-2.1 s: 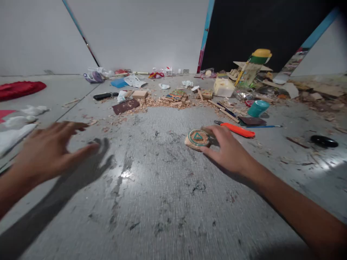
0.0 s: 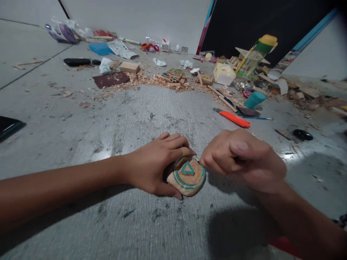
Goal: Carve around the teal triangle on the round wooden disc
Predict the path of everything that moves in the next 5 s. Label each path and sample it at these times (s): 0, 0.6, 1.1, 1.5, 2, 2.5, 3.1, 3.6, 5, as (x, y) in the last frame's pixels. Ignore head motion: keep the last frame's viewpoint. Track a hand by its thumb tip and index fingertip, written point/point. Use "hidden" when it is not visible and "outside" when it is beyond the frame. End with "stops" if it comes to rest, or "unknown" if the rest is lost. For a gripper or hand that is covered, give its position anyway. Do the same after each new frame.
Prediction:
wooden-handled carving chisel: (225, 157) (225, 164) (224, 166) (221, 171) hidden hidden (218, 150) (242, 157) (215, 145)
left hand: (184, 203)/(192, 164) (184, 202)/(197, 159) (183, 202)/(195, 159) (184, 202)/(194, 161) (184, 203)/(194, 163) (184, 206)/(193, 164) (184, 208)/(196, 157) stops
right hand: (228, 146)/(243, 165) (234, 164)/(246, 176) (232, 162)/(245, 178) (223, 163)/(238, 181) (207, 162)/(231, 176) (204, 165)/(229, 177) (225, 117)/(233, 142) (282, 113)/(264, 162) (217, 116)/(231, 143)

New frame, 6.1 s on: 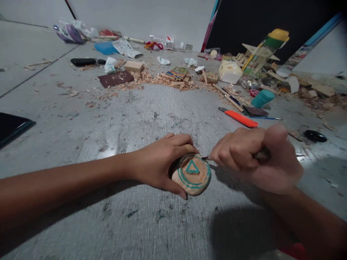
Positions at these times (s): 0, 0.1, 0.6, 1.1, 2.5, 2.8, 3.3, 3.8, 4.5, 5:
round wooden disc with teal triangle: (192, 173) (192, 174) (192, 174) (191, 173) (194, 171) (191, 171) (174, 115) (178, 126) (184, 152) (190, 159)
wooden-handled carving chisel: (239, 156) (238, 158) (232, 160) hidden (238, 151) (247, 141) (244, 142) (242, 142) (226, 154) (222, 160)
left hand: (190, 203)/(199, 158) (190, 203)/(200, 158) (190, 203)/(200, 157) (191, 204)/(201, 157) (192, 199)/(203, 155) (189, 200)/(200, 155) (154, 115)/(184, 119) (175, 146)/(192, 116) (190, 155)/(194, 137) (196, 171)/(195, 141)
right hand: (280, 130)/(260, 167) (280, 130)/(259, 167) (263, 138)/(251, 169) (241, 183)/(246, 191) (273, 137)/(256, 167) (289, 123)/(270, 158) (225, 148)/(250, 162) (214, 135)/(238, 152) (199, 149)/(197, 148) (199, 152)/(195, 152)

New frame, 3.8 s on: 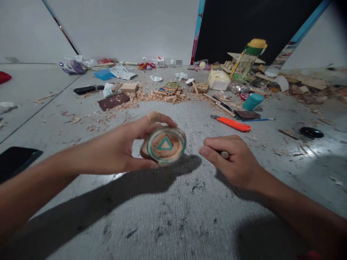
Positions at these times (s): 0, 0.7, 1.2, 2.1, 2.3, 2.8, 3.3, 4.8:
round wooden disc with teal triangle: (165, 145) (175, 167) (181, 173) (180, 167) (185, 170) (183, 182) (188, 193) (192, 197)
wooden-handled carving chisel: (223, 155) (214, 165) (211, 171) (217, 164) (217, 163) (222, 157) (221, 166) (211, 183)
left hand: (164, 164)/(177, 134) (180, 170)/(184, 151) (186, 186)/(186, 155) (185, 191)/(183, 148) (183, 190)/(184, 149) (184, 174)/(187, 162) (187, 216)/(194, 171) (185, 222)/(193, 178)
right hand: (198, 150)/(223, 164) (190, 163)/(187, 162) (190, 165)/(186, 166) (194, 157)/(200, 162) (198, 155)/(193, 156) (202, 151)/(195, 156) (231, 138)/(219, 167) (218, 179)/(237, 191)

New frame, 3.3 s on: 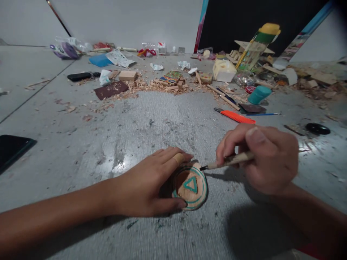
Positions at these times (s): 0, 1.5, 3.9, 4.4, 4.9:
round wooden disc with teal triangle: (190, 186) (194, 190) stops
wooden-handled carving chisel: (230, 160) (218, 178) hidden hidden (192, 164)
left hand: (189, 209)/(196, 165) (187, 215)/(195, 171) (310, 201)/(263, 201) (248, 143)/(249, 161) (236, 132)/(234, 145)
right hand: (243, 130)/(226, 162) (229, 175)/(245, 187) unknown

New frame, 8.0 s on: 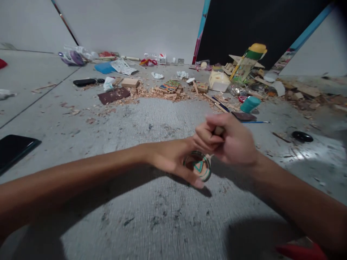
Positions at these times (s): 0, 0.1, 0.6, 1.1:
round wooden disc with teal triangle: hidden (196, 167) (125, 95) (142, 114)
wooden-handled carving chisel: (216, 137) (225, 133) (225, 127) (222, 128)
right hand: (201, 112)/(223, 141) (211, 103)/(237, 141) (228, 99)/(243, 135) (225, 105)/(240, 137)

